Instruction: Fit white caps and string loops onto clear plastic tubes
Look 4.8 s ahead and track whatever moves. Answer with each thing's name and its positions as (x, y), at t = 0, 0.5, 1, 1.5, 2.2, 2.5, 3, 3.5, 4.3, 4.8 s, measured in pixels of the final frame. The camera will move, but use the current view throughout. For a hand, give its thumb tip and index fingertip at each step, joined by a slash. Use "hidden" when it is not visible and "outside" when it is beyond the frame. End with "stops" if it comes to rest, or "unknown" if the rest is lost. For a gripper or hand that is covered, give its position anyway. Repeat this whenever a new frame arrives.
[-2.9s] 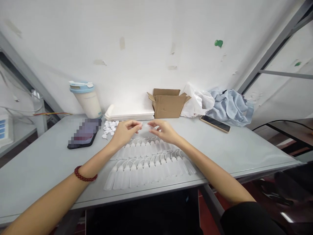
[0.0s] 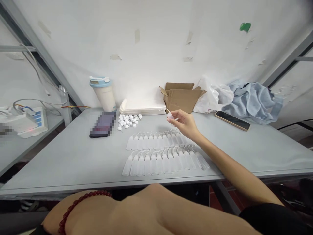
clear plastic tube with string loop: (170, 117) (171, 116) (170, 115) (171, 118) (168, 121) (164, 124) (163, 125) (165, 123) stops
right hand: (167, 119)/(169, 117) (168, 119)/(169, 116) (168, 119)/(169, 115) (168, 119)/(167, 117) (165, 123)/(164, 119) (163, 127)/(159, 123) (165, 126)/(157, 124) (164, 124)/(160, 119) (164, 125)/(163, 117) (167, 124)/(163, 120)

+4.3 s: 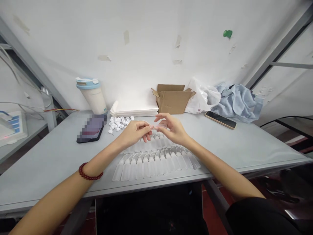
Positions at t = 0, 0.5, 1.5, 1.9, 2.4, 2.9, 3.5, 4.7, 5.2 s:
clear plastic tube with string loop: (157, 125) (156, 124) (157, 126) (157, 124) (157, 126) (157, 124) (172, 115) (168, 119) (168, 119)
small white cap: (152, 127) (150, 125) (152, 128) (151, 125) (153, 128) (153, 123) (167, 114) (164, 119) (164, 119)
left hand: (155, 126)/(152, 134) (153, 122)/(152, 132) (154, 129)/(149, 138) (154, 125)/(151, 137) (154, 129)/(148, 140) (145, 127)/(143, 129) (127, 126)/(126, 129) (129, 128)/(128, 130) unknown
right hand: (156, 127)/(155, 119) (159, 126)/(155, 122) (159, 122)/(160, 125) (160, 122)/(160, 121) (160, 121)/(163, 125) (159, 118)/(163, 122) (171, 116)/(173, 114) (178, 128)/(181, 127) (181, 137)/(185, 136)

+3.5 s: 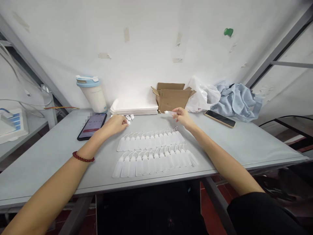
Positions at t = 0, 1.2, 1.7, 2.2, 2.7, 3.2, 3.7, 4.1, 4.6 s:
clear plastic tube with string loop: (180, 137) (180, 137) (180, 137) (182, 136) (168, 120) (163, 126) (160, 128) stops
small white cap: hidden hidden hidden hidden (148, 125) (155, 128) stops
right hand: (171, 115)/(173, 112) (178, 126)/(180, 126) (180, 135)/(185, 134) (180, 137)/(188, 136) (167, 124)/(170, 121) (158, 128)/(163, 125) (156, 130)/(160, 128) (155, 131)/(159, 130) (157, 130)/(159, 135)

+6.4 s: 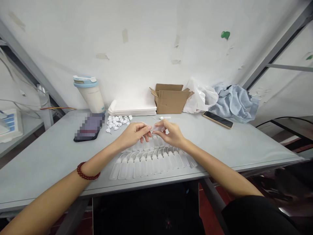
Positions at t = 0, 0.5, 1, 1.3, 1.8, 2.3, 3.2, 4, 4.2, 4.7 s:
clear plastic tube with string loop: (157, 129) (158, 128) (156, 129) (156, 129) (157, 126) (158, 127) (168, 120) stops
small white cap: (151, 129) (151, 129) (150, 129) (151, 130) (152, 128) (153, 129) (164, 120) stops
left hand: (153, 126)/(151, 136) (153, 129)/(151, 136) (154, 127)/(148, 140) (153, 127)/(149, 141) (153, 129)/(149, 135) (153, 131)/(149, 140) (126, 121)/(126, 120) (128, 124)/(130, 123) stops
right hand: (153, 132)/(156, 128) (153, 131)/(156, 129) (152, 133)/(154, 130) (154, 128)/(153, 130) (156, 125)/(155, 128) (156, 126)/(155, 129) (167, 122)/(165, 119) (168, 121)/(170, 119) (170, 120)/(170, 119) (174, 136)/(180, 137)

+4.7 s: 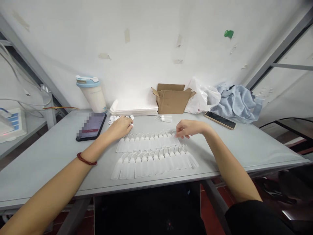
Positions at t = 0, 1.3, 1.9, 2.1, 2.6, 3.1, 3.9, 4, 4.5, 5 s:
clear plastic tube with string loop: (176, 139) (160, 126) (158, 129) (158, 129) (158, 127) (159, 128) (159, 129) (159, 129) (159, 129) (160, 125)
left hand: (131, 125)/(132, 125) (155, 126)/(153, 127) (153, 127)/(150, 132) (153, 126)/(149, 134) (154, 129)/(152, 127) (155, 127)/(153, 134) (154, 128)/(153, 136) (155, 129)/(154, 134) (156, 131)/(156, 136) (154, 126)/(154, 135)
right hand: (176, 136)/(182, 137) (159, 129)/(163, 126) (157, 130)/(158, 130) (159, 129)/(159, 130) (156, 132)/(159, 128) (158, 130)/(158, 129) (155, 132)/(158, 129) (155, 131)/(159, 129) (158, 124)/(163, 130) (157, 127)/(157, 124)

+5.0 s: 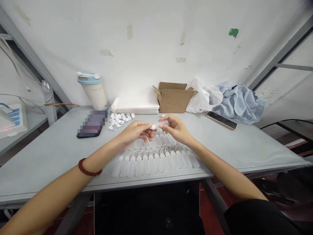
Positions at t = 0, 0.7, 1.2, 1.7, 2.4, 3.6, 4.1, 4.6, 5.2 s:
clear plastic tube with string loop: (161, 124) (160, 127) (160, 126) (160, 128) (161, 125) (160, 127) (159, 128) (160, 121) (168, 119)
small white cap: (154, 127) (154, 129) (154, 129) (155, 130) (155, 127) (154, 129) (154, 128) (155, 121) (164, 118)
left hand: (156, 124)/(155, 133) (157, 130)/(153, 137) (157, 127)/(153, 138) (155, 132)/(152, 134) (156, 127)/(150, 140) (155, 129)/(151, 138) (155, 129)/(149, 141) (147, 121)/(145, 126) (117, 125)/(118, 124)
right hand: (159, 125)/(159, 122) (159, 124)/(159, 126) (159, 125)/(157, 124) (159, 122)/(161, 128) (161, 126)/(158, 124) (158, 125)/(157, 129) (157, 126)/(157, 133) (160, 119)/(164, 128) (169, 119)/(166, 117)

